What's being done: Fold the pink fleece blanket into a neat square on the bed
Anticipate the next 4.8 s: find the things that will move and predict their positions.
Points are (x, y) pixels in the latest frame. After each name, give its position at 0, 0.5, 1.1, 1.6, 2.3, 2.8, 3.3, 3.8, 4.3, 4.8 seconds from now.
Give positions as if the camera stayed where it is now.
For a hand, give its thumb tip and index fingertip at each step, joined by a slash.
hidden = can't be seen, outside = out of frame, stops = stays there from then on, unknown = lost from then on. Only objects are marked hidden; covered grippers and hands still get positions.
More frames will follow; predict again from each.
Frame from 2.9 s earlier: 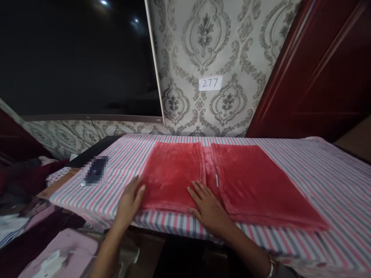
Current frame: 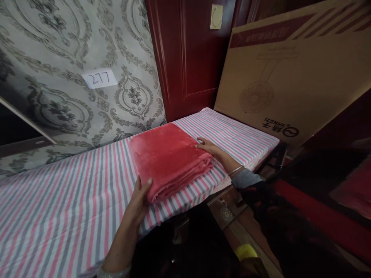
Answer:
pink fleece blanket: (167, 159) (149, 170) (123, 198) (122, 172) (152, 179) (150, 180) (149, 180) stops
right hand: (193, 147)/(195, 139) (188, 166)/(182, 151) (160, 147)/(159, 150) (150, 139)/(151, 135) (177, 165)/(175, 160) (179, 163)/(181, 154) (189, 186)/(189, 170) (194, 178)/(193, 166) (122, 188)/(115, 172) (124, 175)/(118, 166)

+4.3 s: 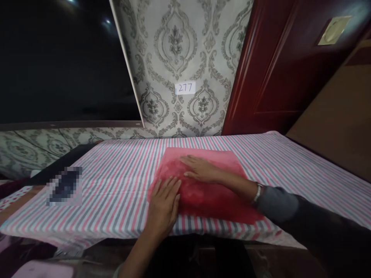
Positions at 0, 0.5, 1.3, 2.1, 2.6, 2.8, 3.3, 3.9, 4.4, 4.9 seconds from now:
pink fleece blanket: (204, 182) (204, 182) (204, 182) (204, 182) (204, 182) (204, 182) (204, 182) (204, 182) (204, 182) (204, 175)
left hand: (177, 195)/(185, 181) (193, 210)/(197, 189) (178, 194)/(178, 180) (173, 192)/(174, 181) (192, 198)/(200, 186) (211, 169)/(213, 163) (232, 154)/(230, 150) (235, 152)/(234, 155) (236, 151)/(229, 156) (234, 150)/(227, 152)
right hand: (183, 175)/(178, 159) (180, 165)/(176, 155) (163, 166)/(163, 155) (191, 191)/(185, 174) (208, 211)/(203, 185) (208, 211)/(204, 185) (211, 209)/(207, 184) (223, 206)/(221, 185) (241, 204)/(237, 194) (240, 205)/(250, 185)

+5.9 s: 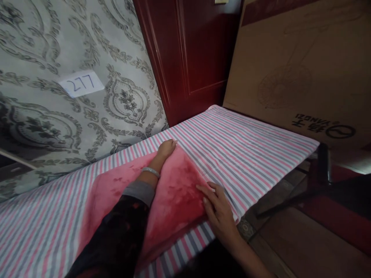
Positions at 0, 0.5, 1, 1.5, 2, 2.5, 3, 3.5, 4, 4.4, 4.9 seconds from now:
pink fleece blanket: (150, 197) (148, 205) stops
left hand: (176, 141)/(175, 146) (170, 142)/(171, 140) (172, 165)/(172, 153) (169, 162)/(170, 152) (142, 175)/(145, 163) (134, 168)/(138, 161) (115, 183)/(120, 170) (121, 181)/(125, 172) (108, 177)/(109, 169) (129, 240)/(127, 212) (131, 243)/(130, 215)
right hand: (206, 199)/(199, 186) (205, 197)/(198, 186) (162, 224)/(152, 203) (166, 221)/(154, 204) (121, 249)/(109, 227) (131, 244)/(114, 227) (97, 276)/(86, 255) outside outside (147, 242)/(136, 223) (154, 237)/(144, 217)

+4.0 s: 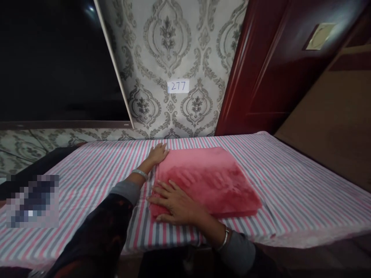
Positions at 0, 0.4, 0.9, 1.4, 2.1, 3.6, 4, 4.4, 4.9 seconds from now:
pink fleece blanket: (200, 179) (200, 179) (200, 179) (200, 179) (198, 184) (196, 187) stops
left hand: (168, 150)/(167, 145) (181, 196)/(183, 177) (181, 198)/(182, 180) (164, 206)/(164, 189) (155, 193)/(150, 180) (170, 157)/(164, 150) (204, 224)/(208, 196) (201, 223)/(208, 201) (187, 223)/(189, 197)
right hand: (154, 224)/(147, 202) (195, 203)/(190, 187) (198, 204)/(193, 187) (244, 201)/(238, 185) (245, 195)/(244, 180) (207, 162)/(207, 155) (186, 165)/(184, 156) (188, 162)/(186, 154) (166, 171)/(163, 160)

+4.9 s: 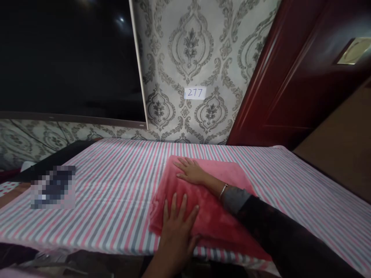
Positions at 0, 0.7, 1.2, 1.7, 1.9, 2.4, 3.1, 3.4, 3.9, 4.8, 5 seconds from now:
left hand: (193, 231)/(198, 205) (190, 226)/(198, 205) (203, 195)/(210, 186) (219, 171)/(219, 163) (219, 163)/(216, 159) (244, 181)/(240, 167) (236, 165)/(236, 160) (218, 177)/(221, 167) (218, 179)/(220, 169) (188, 230)/(192, 208) (187, 231)/(192, 212)
right hand: (175, 175)/(173, 162) (180, 162)/(179, 152) (204, 223)/(198, 199) (205, 222)/(199, 197) (206, 221)/(200, 197) (227, 215)/(224, 194) (230, 215)/(225, 195) (208, 220)/(201, 198) (207, 228)/(197, 207) (173, 182)/(170, 167) (169, 173)/(168, 162)

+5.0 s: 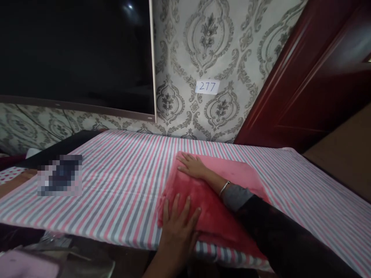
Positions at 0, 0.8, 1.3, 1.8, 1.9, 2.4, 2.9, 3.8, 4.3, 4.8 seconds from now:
left hand: (195, 227)/(201, 209) (188, 226)/(193, 205) (188, 227)/(191, 205) (182, 224)/(190, 206) (183, 223)/(190, 205) (195, 220)/(203, 202) (201, 222)/(209, 203) (192, 157)/(187, 152) (185, 152)/(176, 148) (186, 155)/(181, 156)
right hand: (176, 168)/(175, 157) (171, 167)/(171, 156) (167, 164)/(164, 161) (171, 153)/(170, 147) (176, 157)/(175, 148) (199, 229)/(194, 201) (219, 230)/(216, 206) (233, 165)/(234, 161) (241, 165)/(247, 160) unknown

